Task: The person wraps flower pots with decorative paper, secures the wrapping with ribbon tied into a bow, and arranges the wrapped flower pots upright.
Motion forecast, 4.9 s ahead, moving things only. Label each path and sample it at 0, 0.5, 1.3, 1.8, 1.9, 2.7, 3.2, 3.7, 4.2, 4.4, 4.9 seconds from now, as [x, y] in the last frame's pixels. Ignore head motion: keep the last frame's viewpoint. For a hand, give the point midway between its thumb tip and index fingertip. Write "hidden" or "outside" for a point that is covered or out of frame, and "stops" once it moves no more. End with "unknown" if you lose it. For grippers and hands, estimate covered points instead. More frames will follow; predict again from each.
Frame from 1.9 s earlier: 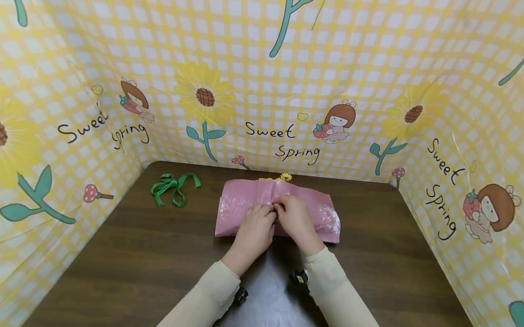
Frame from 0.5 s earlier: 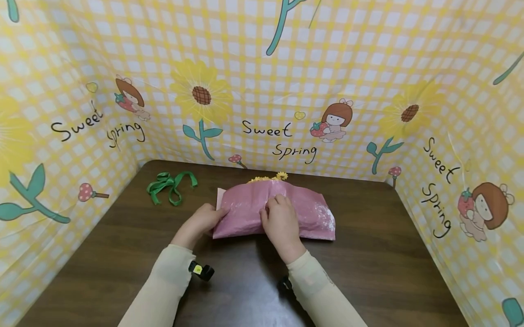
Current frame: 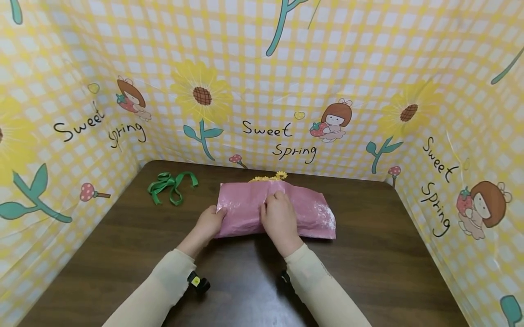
left hand: [216, 212] [216, 211] [217, 208] [217, 208] [217, 208] [218, 204] [218, 205] [222, 202] [223, 201] [225, 200] [229, 199]

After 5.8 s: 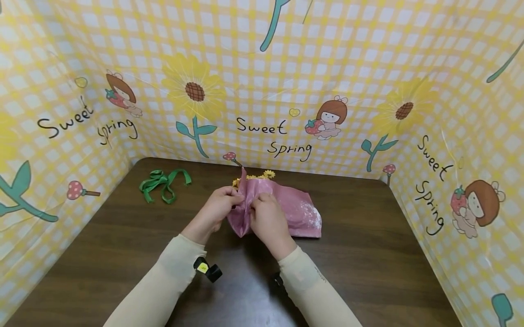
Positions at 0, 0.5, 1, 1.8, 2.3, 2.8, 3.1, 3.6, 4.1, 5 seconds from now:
left hand: [234, 198] [241, 199] [241, 200] [247, 203] [247, 196] [245, 202] stops
right hand: [243, 208] [245, 207] [248, 204] [249, 204] [251, 204] [256, 203] [256, 203] [257, 206] [255, 203] [243, 219]

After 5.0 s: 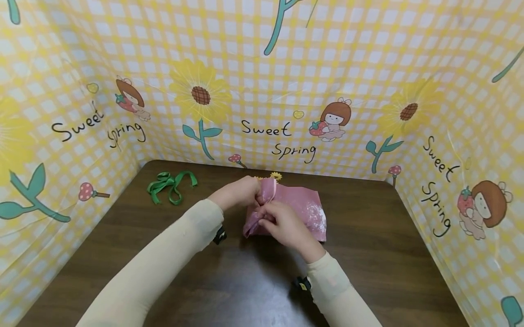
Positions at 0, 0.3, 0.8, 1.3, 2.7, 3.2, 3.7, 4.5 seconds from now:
pot of yellow flowers: [268, 177] [268, 177] [267, 178] [263, 177] [257, 179] stops
left hand: [251, 205] [250, 205] [251, 206] [250, 206] [251, 208] [251, 209] [254, 212] [260, 210]
right hand: [248, 219] [243, 222] [244, 226] [247, 227] [242, 239] [250, 231] [264, 205] [268, 206]

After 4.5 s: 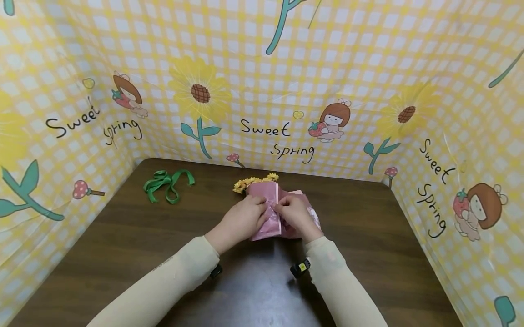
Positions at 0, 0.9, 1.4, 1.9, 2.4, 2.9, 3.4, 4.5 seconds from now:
right hand: [267, 206] [257, 206] [299, 196] [301, 215] [303, 218] [304, 219] [305, 213] [303, 211]

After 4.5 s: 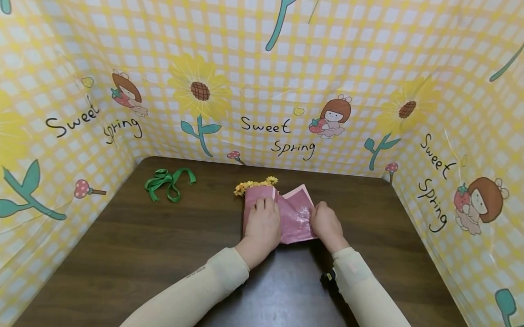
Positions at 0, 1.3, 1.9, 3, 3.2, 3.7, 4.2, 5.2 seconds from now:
pink wrapping paper: [283, 215] [285, 217] [283, 214] [275, 213] [274, 214] [272, 214] stops
right hand: [305, 208] [305, 208] [300, 200] [283, 193] [278, 193] [274, 195] [274, 194] [267, 194]

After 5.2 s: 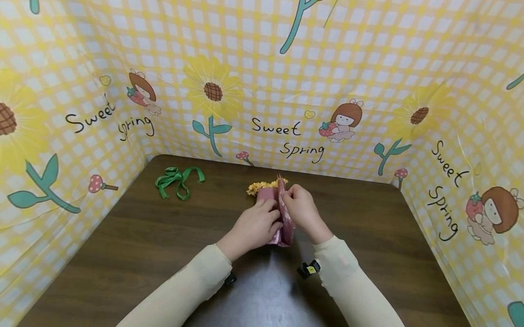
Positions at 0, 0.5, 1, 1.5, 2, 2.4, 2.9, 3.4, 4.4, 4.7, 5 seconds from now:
left hand: [271, 220] [267, 218] [264, 218] [264, 218] [261, 214] [259, 215] [258, 215] [253, 215] [258, 209] [257, 215] [258, 215]
right hand: [276, 195] [273, 196] [270, 197] [267, 199] [264, 197] [262, 197] [261, 199] [264, 206] [259, 215] stops

